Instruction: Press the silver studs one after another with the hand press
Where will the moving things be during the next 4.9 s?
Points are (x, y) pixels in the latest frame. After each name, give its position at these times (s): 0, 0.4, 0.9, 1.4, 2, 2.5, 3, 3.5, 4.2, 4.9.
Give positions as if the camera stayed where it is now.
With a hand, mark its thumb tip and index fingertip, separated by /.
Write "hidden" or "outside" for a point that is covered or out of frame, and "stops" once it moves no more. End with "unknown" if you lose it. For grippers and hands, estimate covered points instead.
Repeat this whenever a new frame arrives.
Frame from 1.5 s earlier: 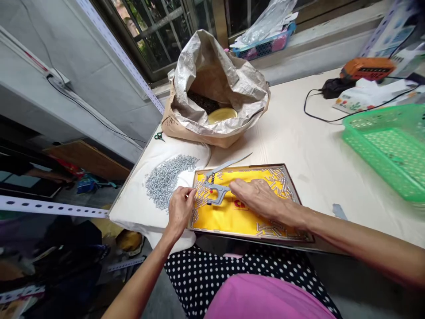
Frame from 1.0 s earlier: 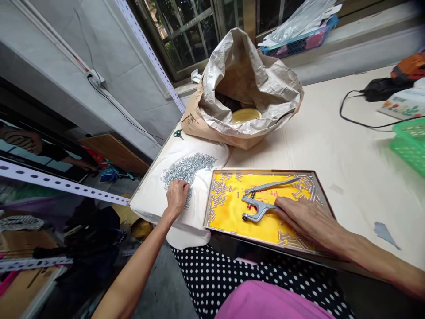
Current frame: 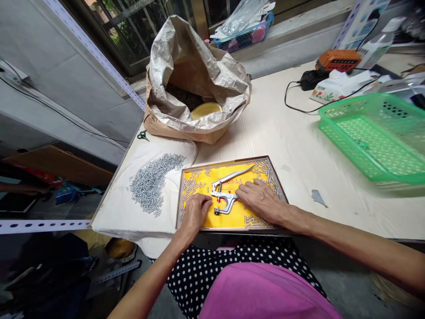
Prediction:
silver stud: (211, 199) (209, 200) (217, 205) (219, 209) (218, 211) hidden hidden hidden hidden hidden
left hand: (210, 202)/(213, 203) (210, 200)/(211, 201) (218, 204)/(216, 207) (221, 207)/(216, 216) (224, 208)/(214, 218) (232, 204)/(228, 181) (227, 198)/(229, 194) (192, 191)/(192, 197) (168, 185)/(168, 186) (175, 186)/(174, 189)
right hand: (241, 197)/(241, 201) (240, 197)/(240, 201) (240, 199)/(238, 201) (240, 197)/(237, 200) (238, 205)/(232, 178) (234, 198)/(232, 187) (233, 191)/(230, 191) (233, 193)/(233, 198) (243, 196)/(245, 198) (234, 201)/(238, 203)

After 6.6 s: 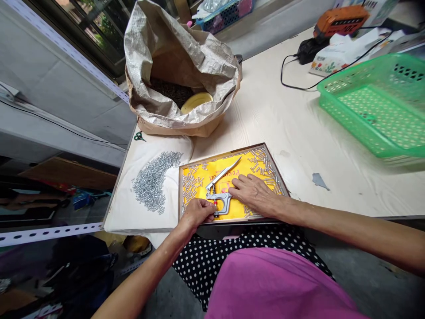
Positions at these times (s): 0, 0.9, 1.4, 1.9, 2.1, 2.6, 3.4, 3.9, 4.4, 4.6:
silver hand press pliers: (221, 194) (224, 187) (226, 189) (213, 186) (206, 180) (219, 168) (212, 199) stops
left hand: (217, 207)/(216, 210) (229, 200)/(223, 177) (227, 192)/(227, 190) (224, 203)/(228, 202) (214, 199)/(220, 196) (210, 202)/(206, 204) (161, 183)/(164, 186) (196, 192)/(199, 194) (199, 201)/(200, 197) (196, 200)/(199, 200)
right hand: (236, 194)/(233, 196) (230, 191)/(226, 179) (232, 185)/(230, 188) (231, 168)/(233, 173) (227, 164)/(228, 169) (242, 146)/(242, 149) (227, 172)/(230, 176) (228, 204)/(226, 198) (228, 201)/(228, 200) (228, 200)/(229, 200)

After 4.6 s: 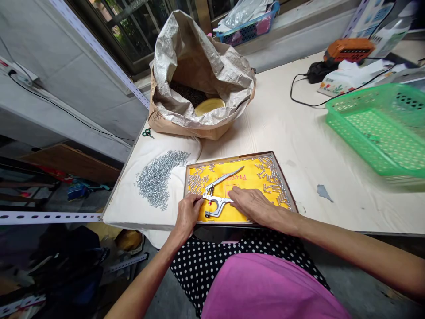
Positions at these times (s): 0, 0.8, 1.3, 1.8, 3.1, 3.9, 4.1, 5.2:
silver stud: (202, 198) (209, 210) (209, 210) (209, 211) (210, 211) hidden hidden hidden
left hand: (201, 200)/(204, 199) (210, 209)/(208, 214) (211, 210)/(206, 217) (217, 210)/(205, 216) (220, 211)/(206, 216) (223, 207)/(220, 192) (231, 203)/(227, 184) (263, 230)/(256, 210)
right hand: (233, 202)/(233, 202) (236, 203)/(229, 204) (236, 204)/(230, 206) (236, 203)/(230, 206) (239, 210)/(222, 181) (237, 206)/(226, 188) (235, 204)/(226, 183) (233, 177)/(231, 182)

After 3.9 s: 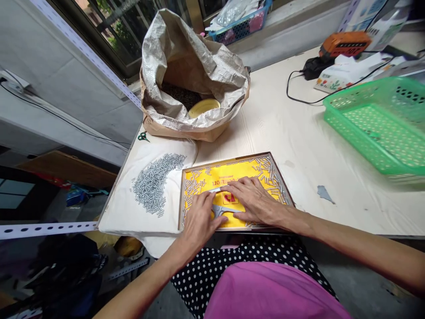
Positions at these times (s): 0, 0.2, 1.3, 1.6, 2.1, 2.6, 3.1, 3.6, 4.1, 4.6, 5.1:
silver hand press pliers: (219, 205) (221, 200) (215, 204) (213, 204) (220, 190) (239, 177) (230, 191) (222, 198) (221, 197) (219, 195) (221, 193)
silver stud: hidden hidden hidden hidden hidden hidden hidden hidden hidden (191, 198) (212, 205)
left hand: (221, 212)/(217, 196) (228, 207)/(224, 187) (262, 236)/(254, 214) (220, 219)/(222, 215) (203, 214)/(201, 219) (208, 194)/(210, 196) (179, 186)/(181, 183) (158, 188)/(163, 188) (166, 189)/(169, 192) (190, 196)/(191, 199) (212, 203)/(212, 208)
right hand: (234, 210)/(223, 191) (232, 208)/(222, 187) (230, 180)/(229, 184) (225, 195)/(229, 193) (231, 197)/(238, 199) (254, 190)/(261, 193) (244, 197)/(250, 202) (231, 199)/(239, 203) (233, 201)/(240, 203) (233, 199)/(237, 201) (235, 198)/(236, 200)

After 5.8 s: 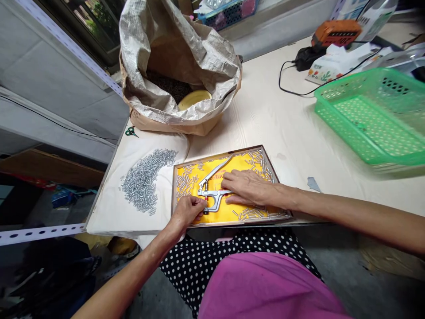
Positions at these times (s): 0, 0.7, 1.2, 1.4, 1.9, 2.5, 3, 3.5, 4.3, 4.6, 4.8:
silver hand press pliers: (214, 191) (214, 191) (221, 186) (222, 186) (215, 181) (212, 191) (215, 193) (216, 194) (214, 191) stops
left hand: (209, 203)/(205, 209) (207, 202)/(203, 209) (226, 195)/(223, 174) (224, 191)/(221, 182) (224, 192)/(225, 179) (208, 196)/(207, 198) (195, 201)/(195, 205) (152, 179)/(153, 184) (198, 199)/(196, 203) (195, 203)/(195, 206) (196, 200)/(198, 206)
right hand: (225, 198)/(226, 190) (227, 194)/(220, 177) (233, 196)/(227, 176) (229, 188)/(230, 184) (233, 193)/(228, 175) (226, 191)/(231, 189) (230, 194)/(236, 196) (230, 195)/(237, 197) (230, 193)/(234, 197) stops

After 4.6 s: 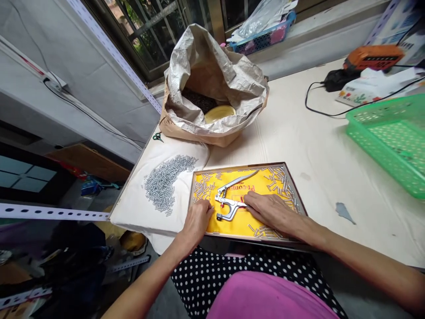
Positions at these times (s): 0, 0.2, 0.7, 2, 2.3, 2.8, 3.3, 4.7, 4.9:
silver hand press pliers: (231, 200) (231, 200) (230, 201) (230, 203) (230, 203) (235, 199) (241, 198) (230, 200) (231, 200)
silver stud: (215, 206) (217, 207) (220, 210) (221, 216) (221, 216) hidden hidden hidden hidden
left hand: (211, 210)/(211, 214) (212, 208)/(214, 213) (225, 209)/(219, 214) (226, 215)/(221, 219) (225, 215)/(221, 219) (235, 211)/(232, 196) (241, 203)/(240, 199) (220, 208)/(219, 214) (213, 205)/(215, 209)
right hand: (250, 206)/(251, 210) (251, 205)/(251, 209) (252, 209)/(246, 212) (245, 216)/(242, 198) (247, 214)/(238, 182) (247, 210)/(245, 192) (248, 199)/(248, 200) (245, 203)/(250, 207) (248, 203)/(253, 209)

